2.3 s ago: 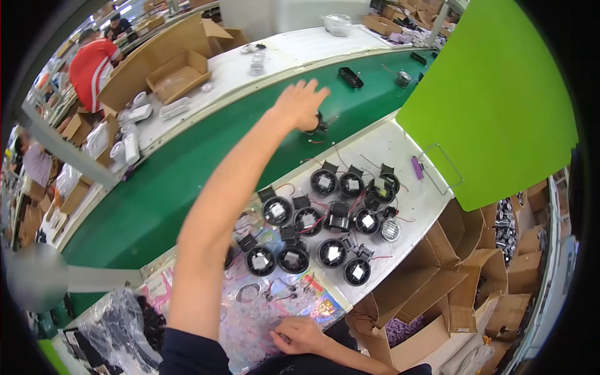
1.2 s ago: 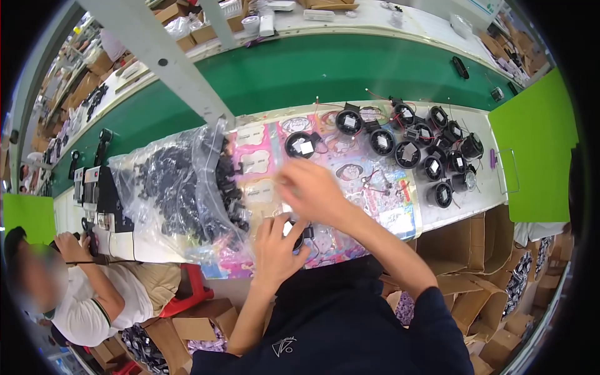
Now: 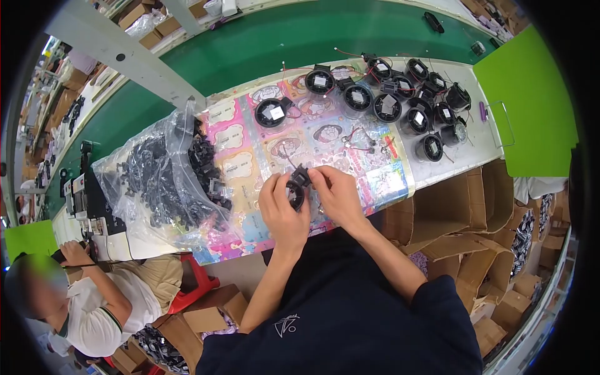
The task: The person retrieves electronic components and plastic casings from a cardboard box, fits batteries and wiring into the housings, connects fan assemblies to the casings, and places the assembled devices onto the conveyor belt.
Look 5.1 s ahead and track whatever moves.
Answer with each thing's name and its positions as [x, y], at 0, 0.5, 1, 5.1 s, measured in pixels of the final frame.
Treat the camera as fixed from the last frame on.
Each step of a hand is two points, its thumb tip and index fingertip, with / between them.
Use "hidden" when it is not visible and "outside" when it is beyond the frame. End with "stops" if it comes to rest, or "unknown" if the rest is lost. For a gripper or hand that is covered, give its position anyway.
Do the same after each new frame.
round black fan assembly with wires: [293, 192] [293, 201] [279, 210] hidden
left hand: [303, 190]/[285, 173] [306, 198]/[290, 185] [293, 201]/[293, 194] [442, 158]/[460, 144]
right hand: [309, 174]/[311, 176] [304, 187]/[304, 175] [308, 208]/[306, 191] [375, 192]/[377, 191]

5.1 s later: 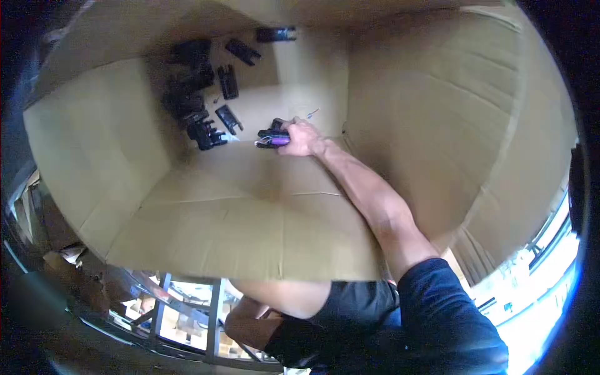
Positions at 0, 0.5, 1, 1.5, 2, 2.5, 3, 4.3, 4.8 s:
black casing with purple battery: [273, 140] outside outside outside outside outside outside outside outside
black rectangular plastic casing: [273, 132] outside outside outside outside outside stops
black rectangular plastic casing: [278, 125] [289, 345] outside outside outside outside outside stops
right hand: [282, 153]/[283, 131] outside/[312, 361] outside outside outside outside outside outside outside

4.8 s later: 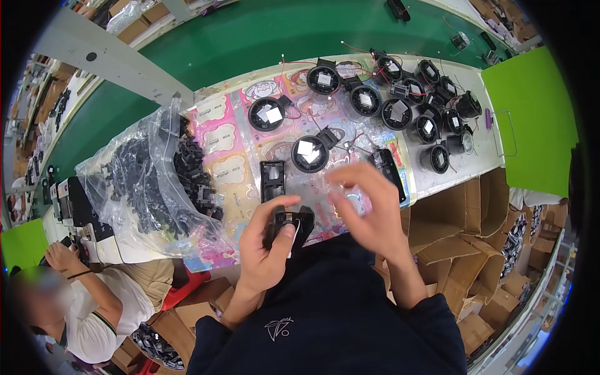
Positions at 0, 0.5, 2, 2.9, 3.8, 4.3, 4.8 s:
black casing with purple battery: [290, 230] [290, 242] [304, 222] [290, 218] [343, 220] [372, 223] [371, 237]
left hand: [288, 226]/[290, 198] [295, 239]/[289, 207] [304, 250]/[305, 184] [289, 215]/[285, 184] [344, 222]/[344, 177] [370, 229]/[375, 183] [373, 249]/[386, 200]
right hand: [334, 196]/[331, 182] [315, 252]/[309, 233] [316, 232]/[316, 220] [334, 225]/[336, 217] [366, 229]/[369, 220] [390, 231]/[400, 225] [388, 255]/[393, 255]

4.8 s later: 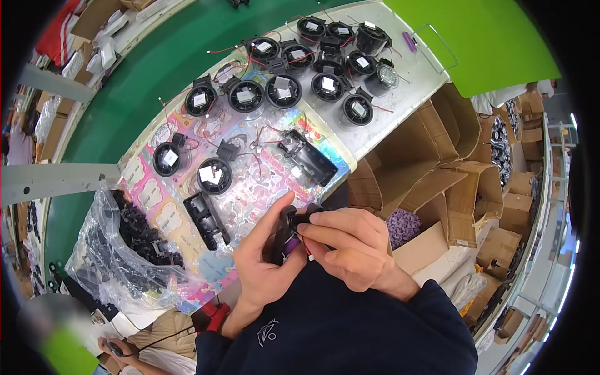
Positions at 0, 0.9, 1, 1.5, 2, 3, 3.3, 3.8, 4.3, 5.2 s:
round black fan assembly with wires: [214, 175] [214, 175] [214, 175] [214, 175] [214, 175] [239, 186] [256, 188] [272, 189] [265, 211] [244, 211]
black casing with purple battery: [287, 236] [285, 244] [285, 245] [278, 250] [268, 243] [214, 249] [230, 254] [234, 244] [241, 240] [231, 236]
left hand: [302, 244]/[287, 192] [293, 246]/[273, 197] [294, 247]/[273, 198] [291, 247]/[260, 203] [280, 244]/[257, 200] [215, 256]/[188, 217] [227, 273]/[205, 225] [235, 262]/[222, 212] [250, 254]/[245, 214] [245, 238]/[236, 208]
right hand: [312, 249]/[318, 247] [309, 256]/[327, 260] [310, 256]/[328, 262] [302, 265]/[319, 266] [283, 234]/[282, 227] [248, 206]/[227, 189] [251, 208]/[237, 180] [285, 212]/[252, 182] [292, 227]/[238, 215] [259, 219]/[224, 209]

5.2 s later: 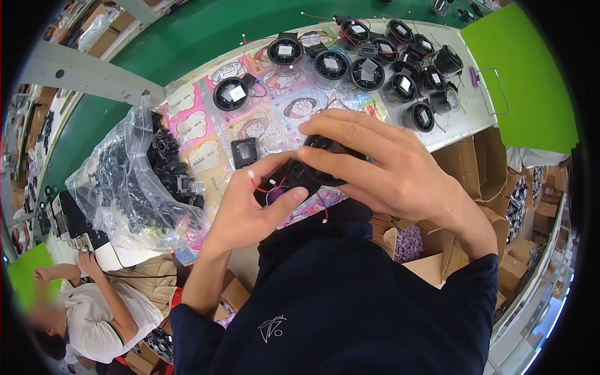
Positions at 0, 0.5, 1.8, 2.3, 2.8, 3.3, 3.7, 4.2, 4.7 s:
round black fan assembly with wires: [324, 161] [321, 152] [305, 154] [197, 15] [193, 18] [169, 31] stops
black casing with purple battery: [278, 189] [278, 192] [273, 194] [195, 52] [196, 45] [170, 58] stops
black rectangular plastic casing: outside outside outside outside outside outside outside outside [190, 111]
left hand: [303, 194]/[300, 161] [300, 190]/[301, 157] [287, 188]/[281, 159] [194, 33]/[195, 41] [192, 29]/[186, 37] outside [260, 4]/outside [221, 27]/[232, 4] [216, 149]/[216, 113]
right hand: [338, 174]/[315, 150] [337, 162]/[315, 142] [319, 166]/[293, 149] [285, 163]/[282, 149] [287, 158]/[287, 151] [288, 157]/[288, 150] [289, 157]/[291, 151] [292, 157]/[289, 147] [285, 142]/[280, 125]

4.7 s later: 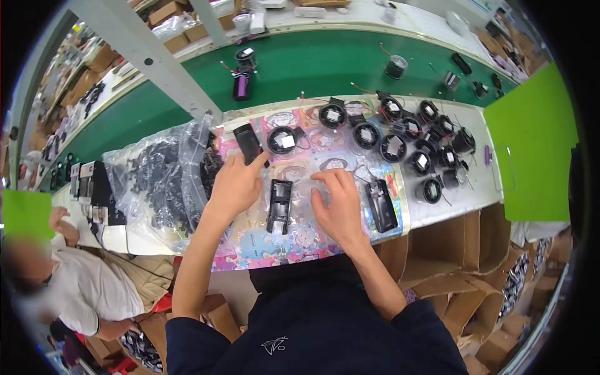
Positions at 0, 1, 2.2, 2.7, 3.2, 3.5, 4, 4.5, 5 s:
round black fan assembly with wires: [282, 140] [282, 140] [313, 232] [302, 245] [317, 213] [346, 202] [345, 209] [337, 215] [325, 132]
black rectangular plastic casing: [249, 143] [252, 150] [252, 150] [252, 150] [252, 150] [253, 152] [295, 198] [300, 209] [294, 148]
left hand: [257, 180]/[266, 152] [297, 188]/[284, 147] [326, 232]/[325, 211] [311, 241]/[309, 232] [299, 212]/[304, 189] [239, 164]/[263, 141] [286, 215]/[301, 183] [306, 223]/[315, 199] [304, 156]/[303, 139]
right hand: [317, 191]/[317, 176] [334, 198]/[337, 185] [333, 229]/[343, 205] [321, 245]/[321, 226] [301, 237]/[324, 197] [330, 219]/[352, 180] [337, 223]/[349, 188] [336, 230]/[330, 194] [341, 202]/[363, 167]

